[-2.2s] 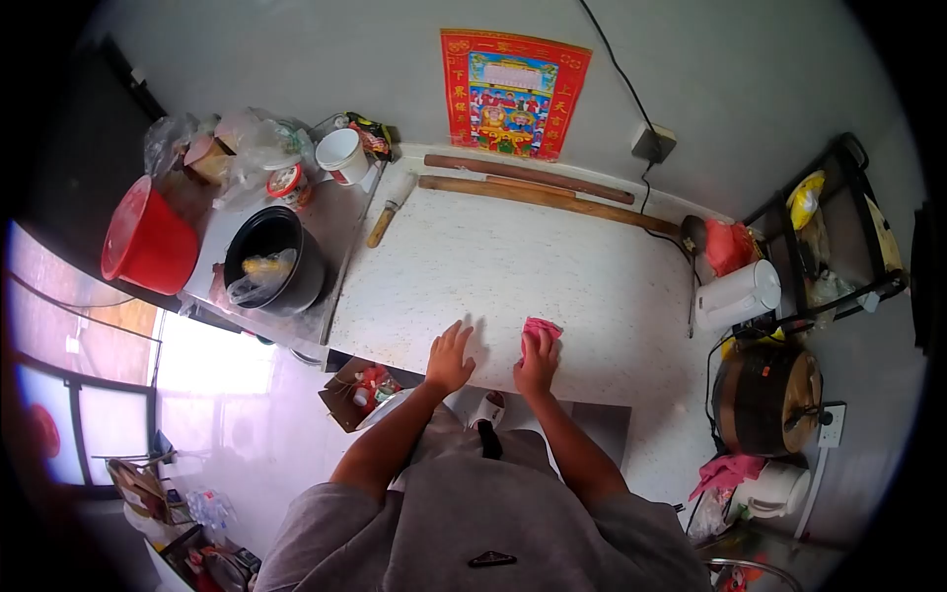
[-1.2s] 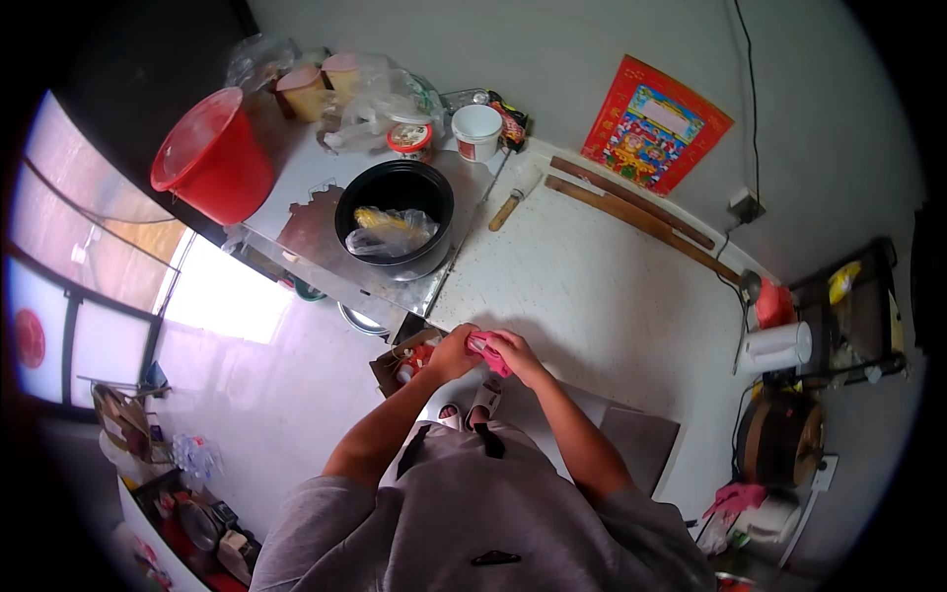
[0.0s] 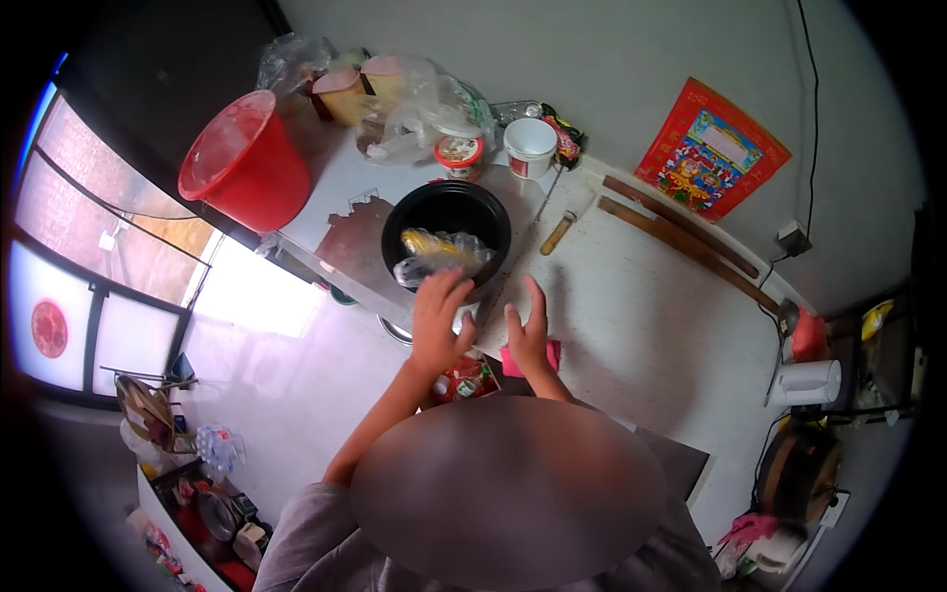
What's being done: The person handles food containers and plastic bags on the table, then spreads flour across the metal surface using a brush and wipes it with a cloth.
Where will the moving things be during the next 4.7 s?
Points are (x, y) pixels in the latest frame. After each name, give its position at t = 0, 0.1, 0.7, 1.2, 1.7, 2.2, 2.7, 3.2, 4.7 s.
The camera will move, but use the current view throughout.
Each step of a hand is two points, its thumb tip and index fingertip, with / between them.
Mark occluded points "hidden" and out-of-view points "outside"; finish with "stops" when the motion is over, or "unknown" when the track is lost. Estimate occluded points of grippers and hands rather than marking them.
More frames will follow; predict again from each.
black pot: (447, 238) (447, 238) (451, 239) (449, 238) (453, 241) (522, 257) (620, 291) (634, 301) (635, 304)
left hand: (466, 314)/(467, 281) (432, 290)/(428, 254) (402, 252)/(391, 221) (413, 246)/(414, 224) (425, 255)/(426, 240) (501, 270)/(503, 252) (610, 300)/(616, 287) (625, 314)/(634, 298) (485, 212)/(486, 177)
right hand: (508, 306)/(529, 278) (495, 294)/(523, 263) (478, 258)/(507, 231) (468, 254)/(474, 227) (476, 251)/(478, 237) (546, 274)/(556, 261) (648, 316)/(656, 305) (662, 328)/(670, 316) (521, 202)/(526, 188)

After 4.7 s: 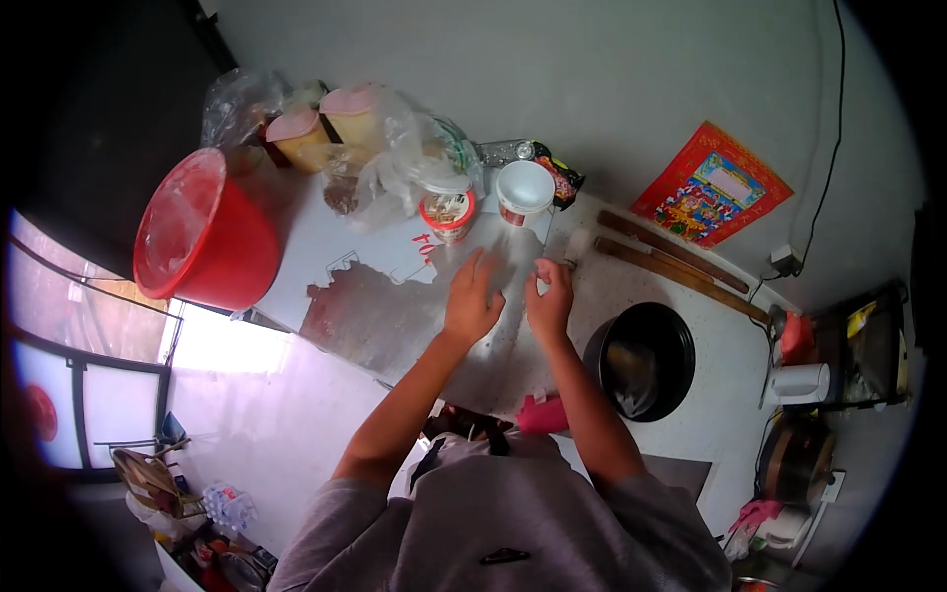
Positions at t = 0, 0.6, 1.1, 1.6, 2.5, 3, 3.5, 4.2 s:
white plastic tub: (524, 192) (525, 187) (525, 191) (521, 255) (555, 333) (545, 346) stops
left hand: (495, 295)/(494, 257) (519, 235)/(508, 197) (508, 242)/(493, 205) (498, 271)/(480, 231) (536, 351)/(530, 318) (493, 365)/(490, 331) (450, 377)/(445, 344) (424, 321)/(413, 286)
right hand: (532, 279)/(538, 264) (533, 212)/(548, 212) (538, 205)/(548, 208) (546, 272)/(550, 268) (562, 363)/(580, 353) (543, 385)/(561, 378) (507, 390)/(524, 378) (467, 300)/(474, 294)

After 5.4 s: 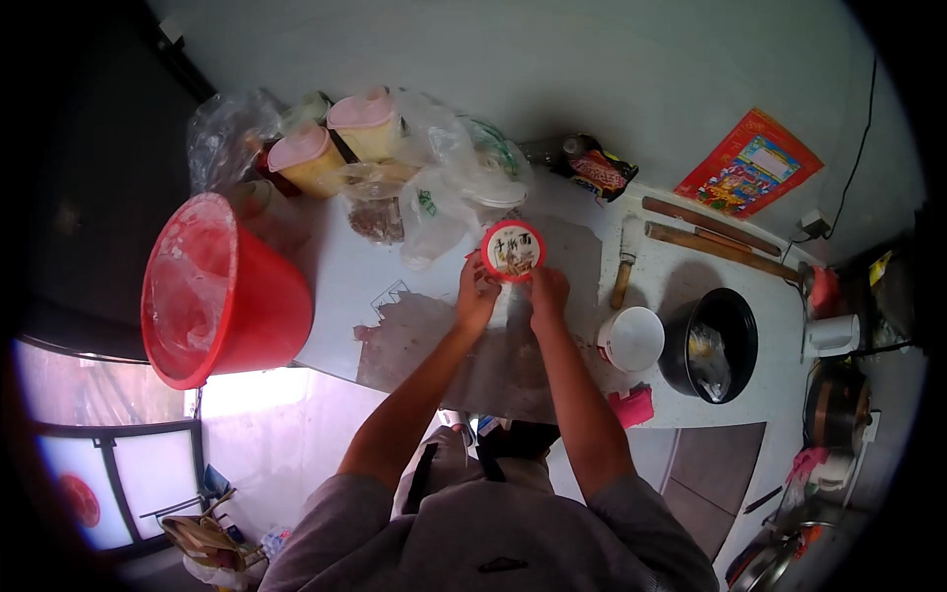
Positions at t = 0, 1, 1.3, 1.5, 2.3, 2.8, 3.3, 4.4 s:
red-lidded noodle cup: (512, 252) (655, 335) (654, 336) (637, 338) stops
small translucent plastic bag: (438, 218) (438, 218) (438, 218) (438, 218) (438, 218) (438, 218) (436, 225) (471, 297)
left hand: (498, 287)/(479, 251) (630, 351)/(628, 313) (630, 348)/(634, 315) (616, 351)/(616, 320) (579, 356)/(580, 326) (461, 326)/(444, 297) (426, 298)/(412, 268) (457, 350)/(443, 331)
right hand: (532, 267)/(533, 270) (665, 359)/(677, 341) (660, 362)/(676, 350) (642, 362)/(665, 349) (608, 367)/(625, 347) (516, 316)/(530, 292) (461, 257)/(470, 247) (528, 301)/(532, 291)

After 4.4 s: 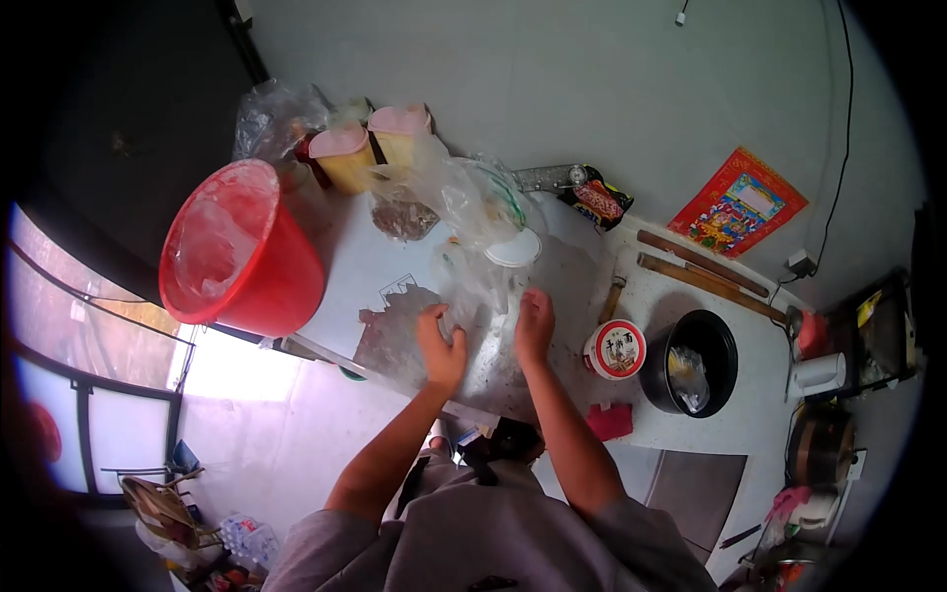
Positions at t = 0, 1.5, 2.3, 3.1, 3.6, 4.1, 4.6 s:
round white lid: (512, 247) (628, 342) (622, 344) stops
small translucent plastic bag: (473, 287) (463, 289) (463, 289) (463, 289) (463, 289) (463, 289) (494, 325)
large plastic bag with green print: (476, 203) (476, 203) (476, 203) (476, 203) (476, 203) (476, 203) (475, 259)
left hand: (455, 329)/(446, 310) (600, 352)/(606, 329) (602, 367)/(604, 323) (600, 371)/(604, 322) (514, 338)/(514, 310) (423, 311)/(422, 290) (473, 304)/(449, 280)
right hand: (524, 297)/(528, 290) (603, 366)/(605, 361) (607, 364)/(635, 339) (618, 358)/(631, 338) (544, 347)/(554, 327) (459, 273)/(461, 250) (497, 351)/(503, 329)

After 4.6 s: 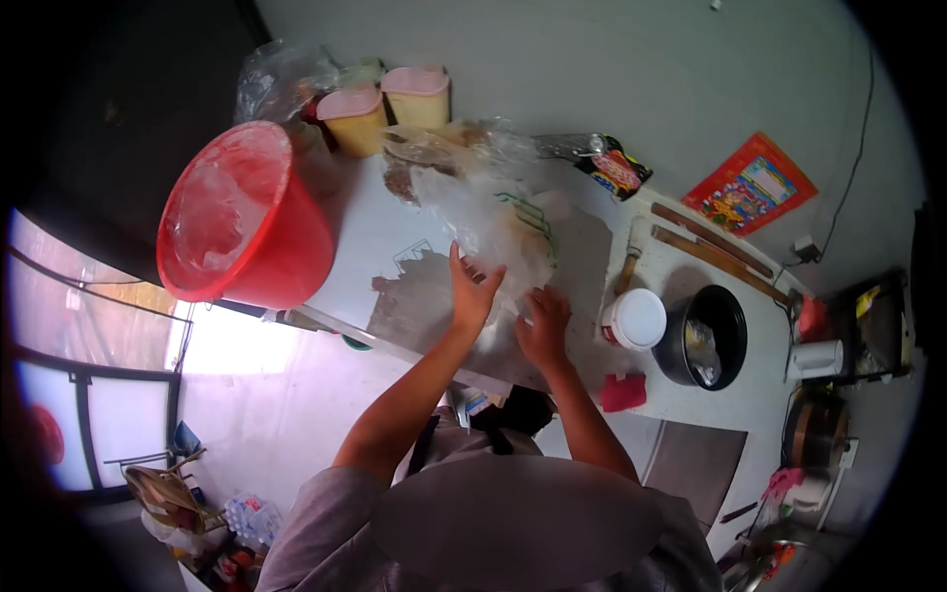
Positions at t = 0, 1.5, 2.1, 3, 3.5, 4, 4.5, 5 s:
small translucent plastic bag: (512, 293) (544, 307) (606, 314) (716, 322) (721, 333) (713, 328) stops
large plastic bag with green print: (496, 225) (532, 247) (532, 247) (532, 247) (532, 247) (532, 247) (544, 250) (530, 265)
left hand: (499, 271)/(473, 245) (524, 320)/(528, 286) (586, 324)/(582, 304) (712, 348)/(718, 316) (694, 354)/(703, 334) (647, 321)/(659, 302) (508, 279)/(491, 241) (507, 288)/(491, 257)
right hand: (521, 320)/(527, 297) (549, 321)/(563, 301) (604, 330)/(629, 310) (713, 354)/(721, 342) (739, 351)/(753, 339) (702, 333)/(708, 325) (593, 293)/(606, 269) (542, 291)/(543, 280)

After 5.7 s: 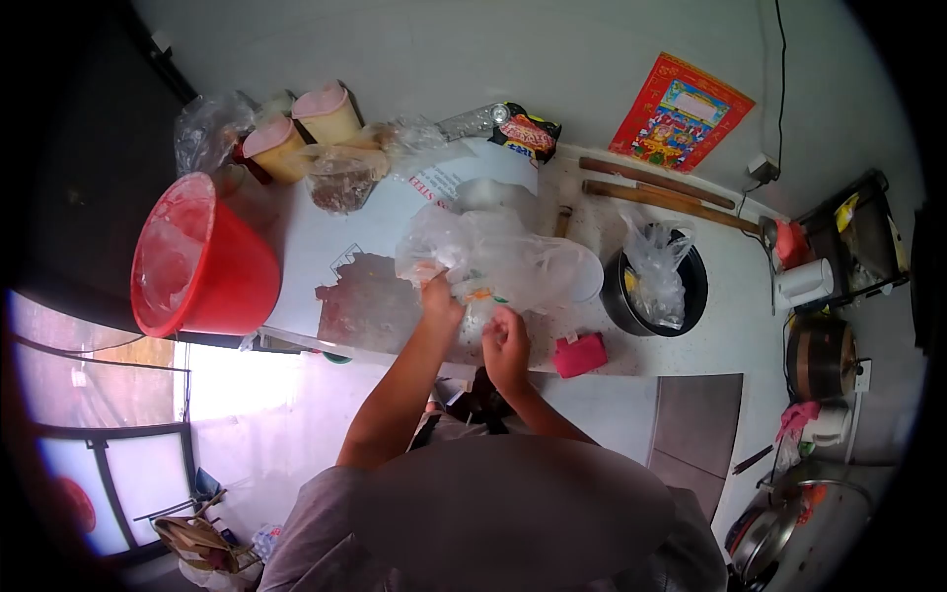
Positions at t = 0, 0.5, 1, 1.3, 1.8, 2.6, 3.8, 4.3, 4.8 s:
large plastic bag with green print: (488, 258) (485, 251) (440, 269) (402, 276) (377, 321) (162, 244) (192, 257) stops
left hand: (451, 265)/(450, 251) (442, 291)/(437, 304) (408, 289)/(399, 273) (364, 290)/(355, 282) (344, 354)/(341, 312) (131, 295)/(117, 275) (300, 296)/(295, 267) (394, 322)/(398, 298) (407, 334)/(414, 314)
right hand: (481, 330)/(498, 303) (494, 280)/(502, 259) (416, 300)/(417, 282) (385, 332)/(409, 306) (349, 346)/(354, 325) (134, 271)/(134, 260) (329, 277)/(332, 257) (475, 299)/(476, 281) (469, 308)/(470, 301)

